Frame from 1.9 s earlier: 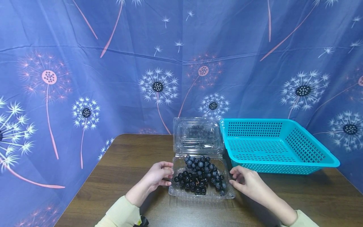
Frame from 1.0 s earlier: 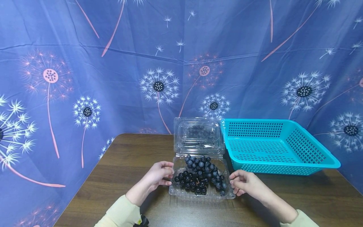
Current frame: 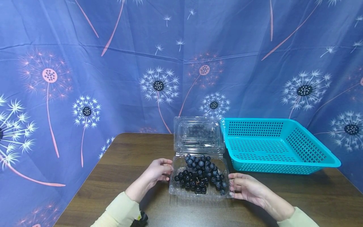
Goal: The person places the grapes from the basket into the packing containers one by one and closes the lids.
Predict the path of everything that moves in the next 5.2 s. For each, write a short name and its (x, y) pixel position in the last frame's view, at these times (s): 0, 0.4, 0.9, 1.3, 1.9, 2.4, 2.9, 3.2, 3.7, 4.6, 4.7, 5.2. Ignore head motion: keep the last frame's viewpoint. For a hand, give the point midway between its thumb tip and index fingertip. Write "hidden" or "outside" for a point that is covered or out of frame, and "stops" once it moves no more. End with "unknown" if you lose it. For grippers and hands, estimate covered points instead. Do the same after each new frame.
left hand: (176, 168) (175, 163) (173, 150) (174, 141) (175, 133) (176, 125) (177, 121) (178, 120) (178, 117) (177, 118) stops

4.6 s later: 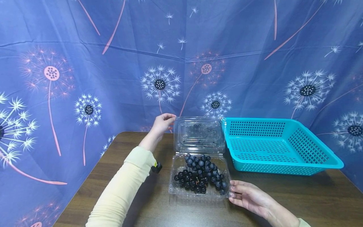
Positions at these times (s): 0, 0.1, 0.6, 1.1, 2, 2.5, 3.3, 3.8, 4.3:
left hand: (178, 118) (178, 118) (177, 120) (177, 122) (175, 131) (176, 135) (177, 145) (178, 152) (177, 160)

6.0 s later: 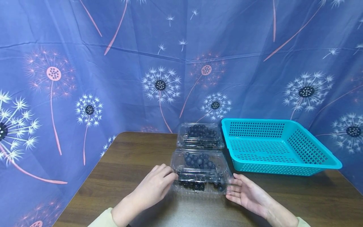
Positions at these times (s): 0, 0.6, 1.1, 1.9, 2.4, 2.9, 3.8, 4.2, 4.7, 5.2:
right hand: (237, 180) (236, 182) (233, 185) (231, 187) (231, 187) (232, 187) (232, 189) stops

